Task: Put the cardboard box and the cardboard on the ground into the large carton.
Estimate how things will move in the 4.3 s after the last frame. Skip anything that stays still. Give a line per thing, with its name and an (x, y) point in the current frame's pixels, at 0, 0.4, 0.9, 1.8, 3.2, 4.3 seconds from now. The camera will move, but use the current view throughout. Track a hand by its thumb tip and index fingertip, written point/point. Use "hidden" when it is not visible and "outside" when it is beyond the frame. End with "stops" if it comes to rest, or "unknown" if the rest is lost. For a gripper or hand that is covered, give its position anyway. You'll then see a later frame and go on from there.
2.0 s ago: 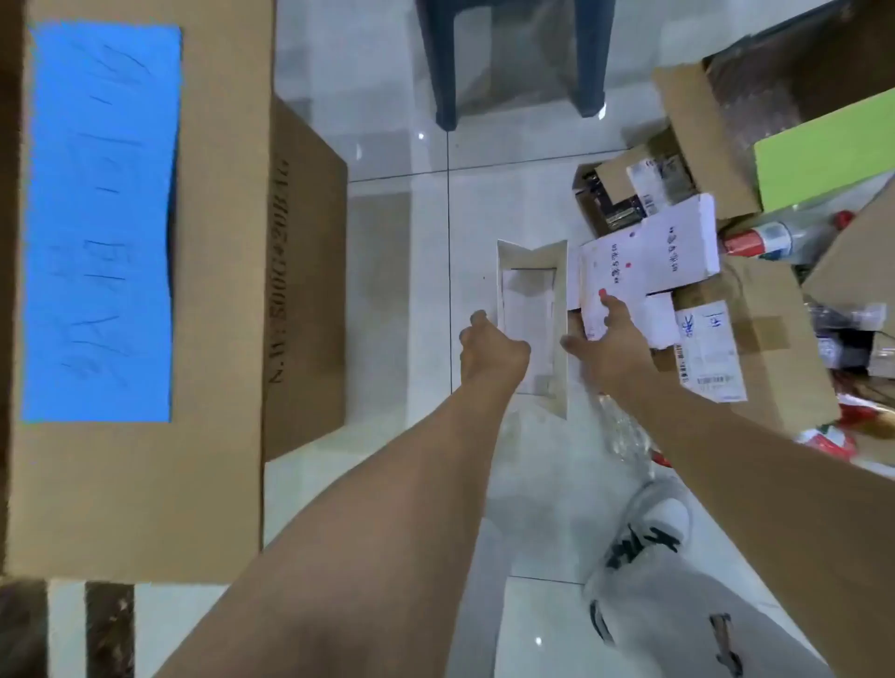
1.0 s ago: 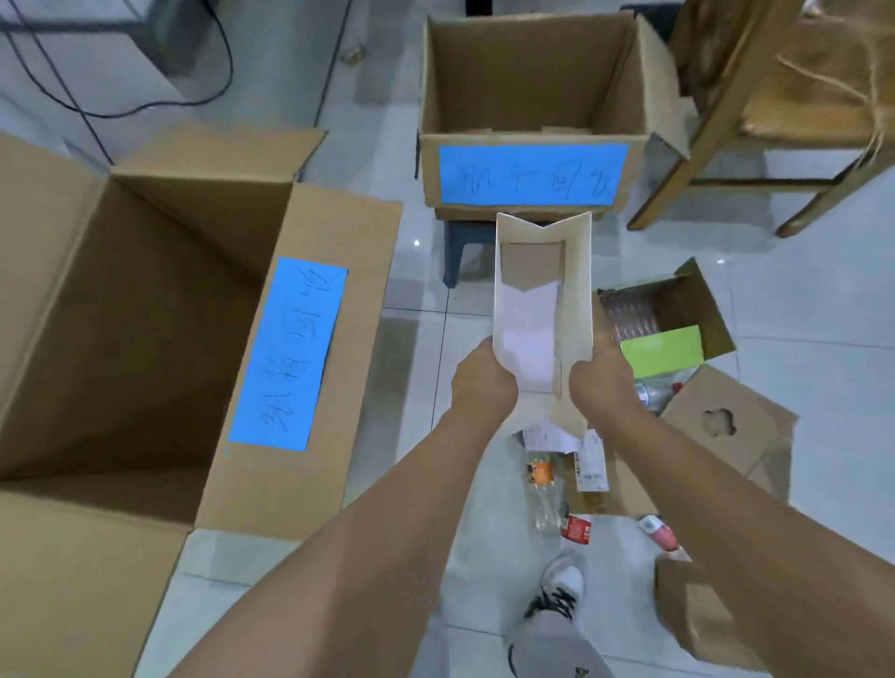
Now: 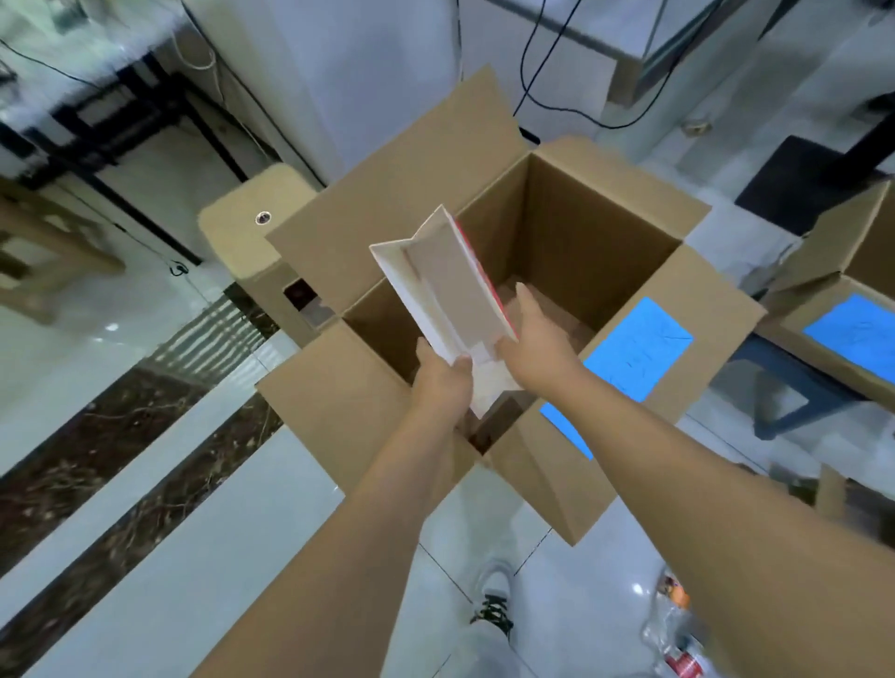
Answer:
white paper bag: (450, 296) (474, 343) stops
white printed box with colored dots: (775, 561) (775, 561) (775, 561) (734, 544) (677, 332) (433, 368)
left hand: (460, 350)/(429, 333) (468, 364)/(470, 353) (805, 432)/(799, 417) (715, 534)/(717, 539) (734, 342)/(726, 322) (557, 347)/(556, 338)
right hand: (502, 332)/(518, 277) (508, 358)/(518, 327) (886, 473)/(891, 448) (811, 558)/(825, 563) (849, 364)/(832, 344) (606, 338)/(598, 341)

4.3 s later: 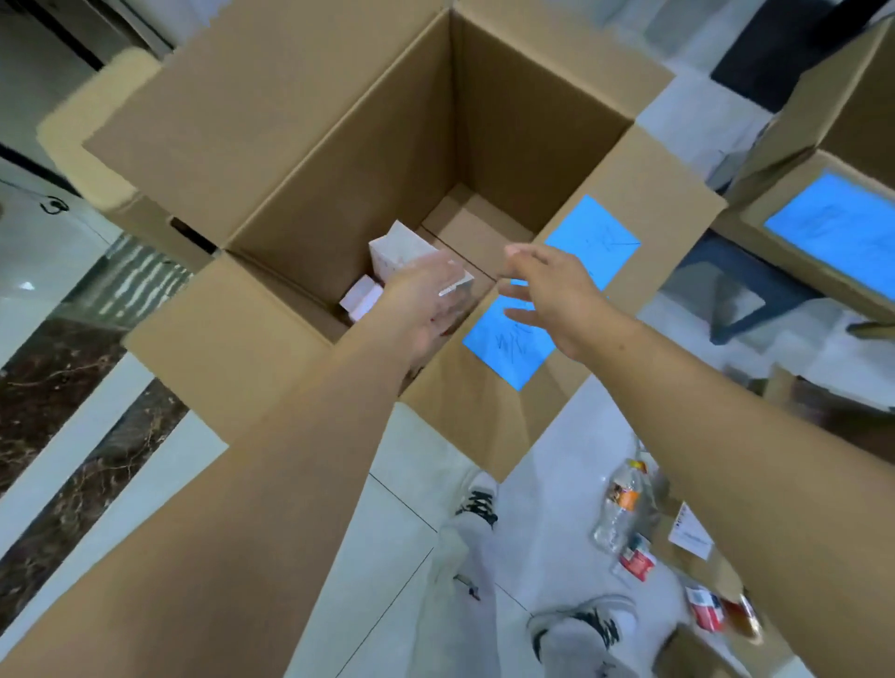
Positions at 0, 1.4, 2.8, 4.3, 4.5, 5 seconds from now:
brown box with shipping label and brown tape: (695, 545) (699, 522) (877, 282) (511, 214) (511, 214) hidden
left hand: (451, 268)/(455, 256) (751, 537)/(679, 494) outside (710, 231)/(706, 225) outside outside
right hand: (510, 251)/(499, 256) (780, 556)/(781, 558) outside (732, 259)/(728, 240) outside outside

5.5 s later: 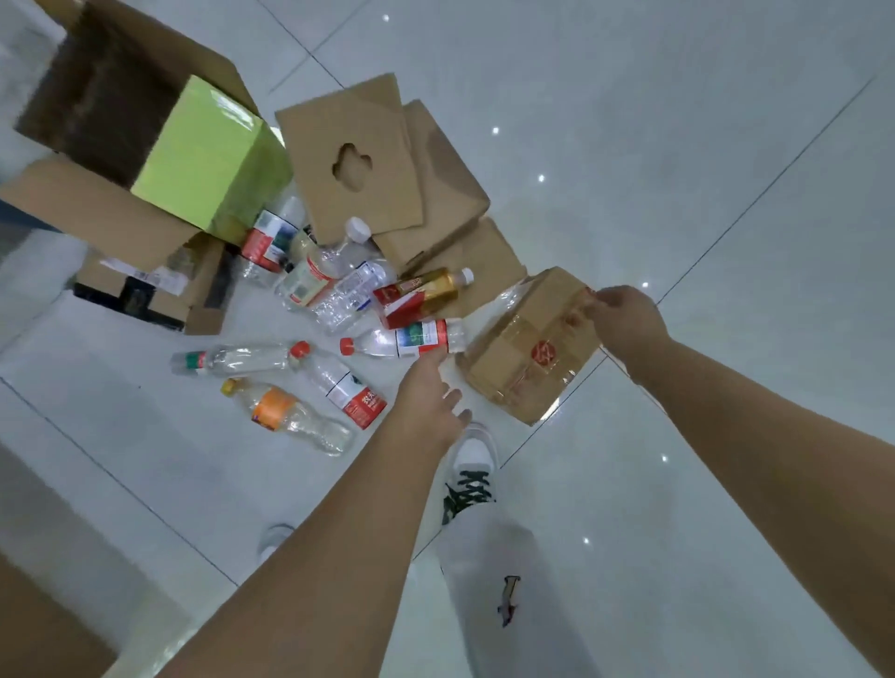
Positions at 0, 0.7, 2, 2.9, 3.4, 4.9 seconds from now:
brown taped box with red logo: (534, 345) (543, 342) hidden outside stops
open green cardboard box: (154, 140) (154, 140) (154, 140) (154, 140) (154, 140) (89, 91)
left hand: (458, 346)/(451, 359) (476, 346)/(502, 360) unknown
right hand: (587, 301)/(593, 295) (572, 263)/(578, 282) unknown

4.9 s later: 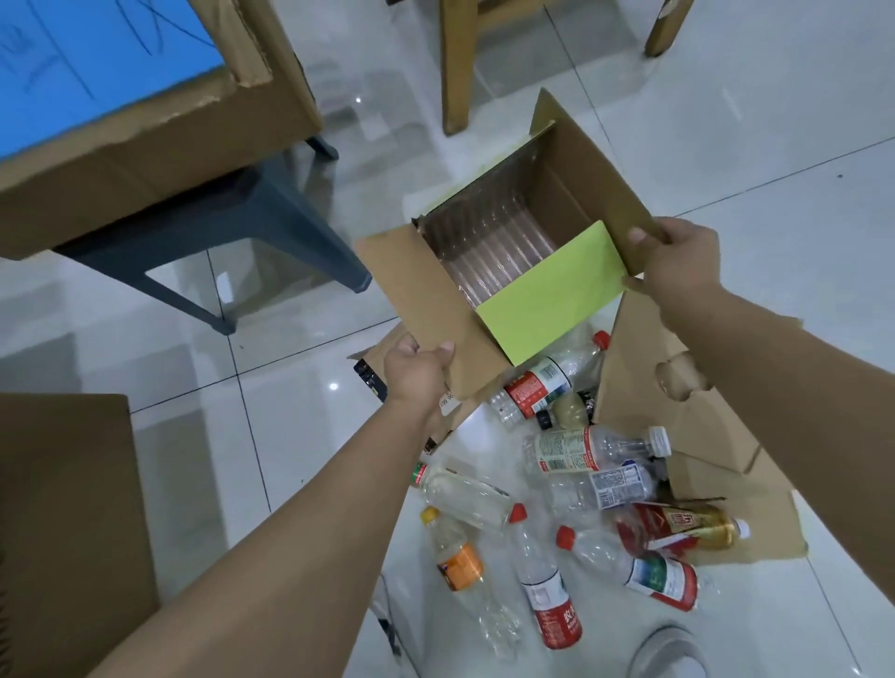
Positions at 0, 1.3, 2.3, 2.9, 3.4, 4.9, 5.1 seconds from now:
open green cardboard box: (515, 252) hidden outside stops
cardboard sheet with flower-shaped hole: (681, 380) (681, 380) (681, 380) (681, 380) (715, 387) hidden hidden

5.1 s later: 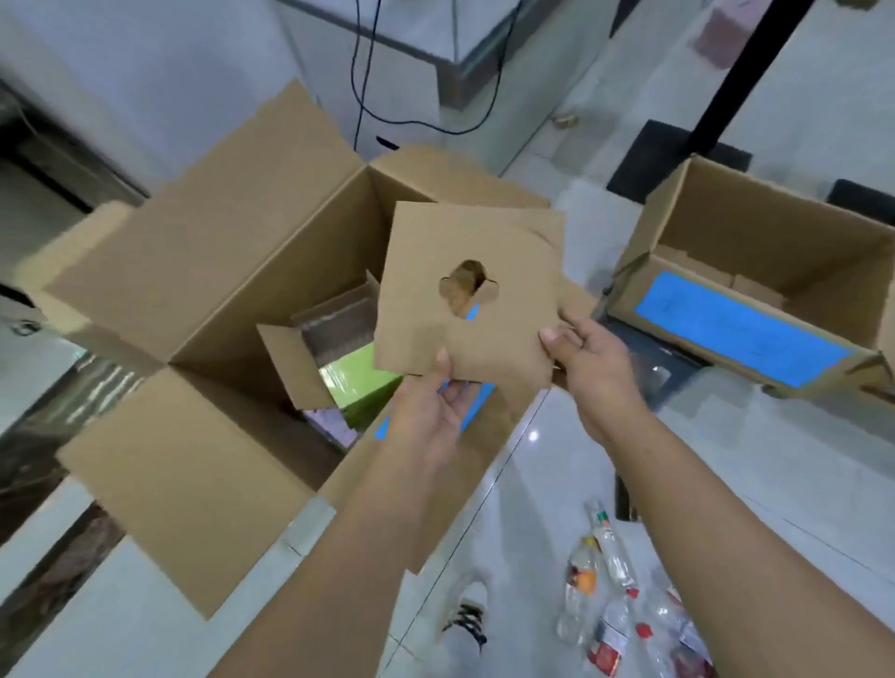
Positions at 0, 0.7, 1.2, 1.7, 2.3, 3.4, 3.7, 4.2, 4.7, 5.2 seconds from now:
cardboard sheet with flower-shaped hole: (468, 291) (368, 282) stops
plain brown box with dark stain: outside outside outside outside outside outside outside (851, 488) (309, 288) (305, 374)
left hand: (447, 352)/(449, 338) (594, 400)/(595, 391) outside outside (790, 656)/(777, 612) outside outside (846, 503)/(828, 485) (300, 317)/(301, 304) (296, 416)/(256, 393)
right hand: (543, 332)/(542, 307) (640, 419)/(641, 402) outside outside outside outside outside outside (338, 289)/(368, 243) (359, 401)/(352, 358)

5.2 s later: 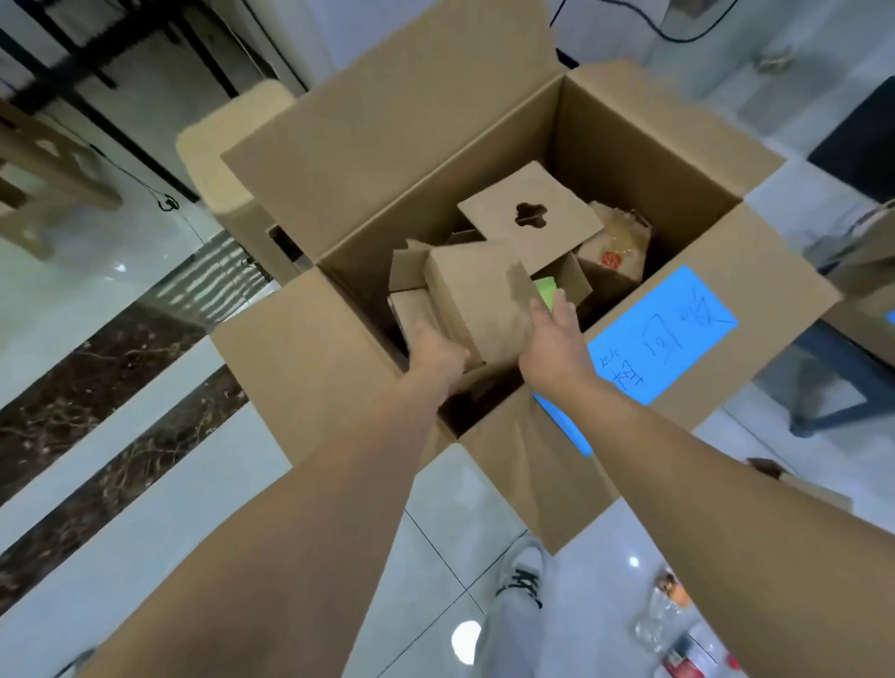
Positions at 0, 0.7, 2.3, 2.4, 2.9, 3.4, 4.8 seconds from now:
plain brown box with dark stain: (473, 305) (497, 324) (497, 324) (497, 324) (497, 324) (497, 324) hidden
left hand: (462, 349)/(418, 314) (698, 373)/(702, 354) outside outside outside outside (792, 526)/(760, 499)
right hand: (541, 350)/(536, 298) (750, 384)/(745, 367) outside outside outside outside (863, 548)/(872, 554)

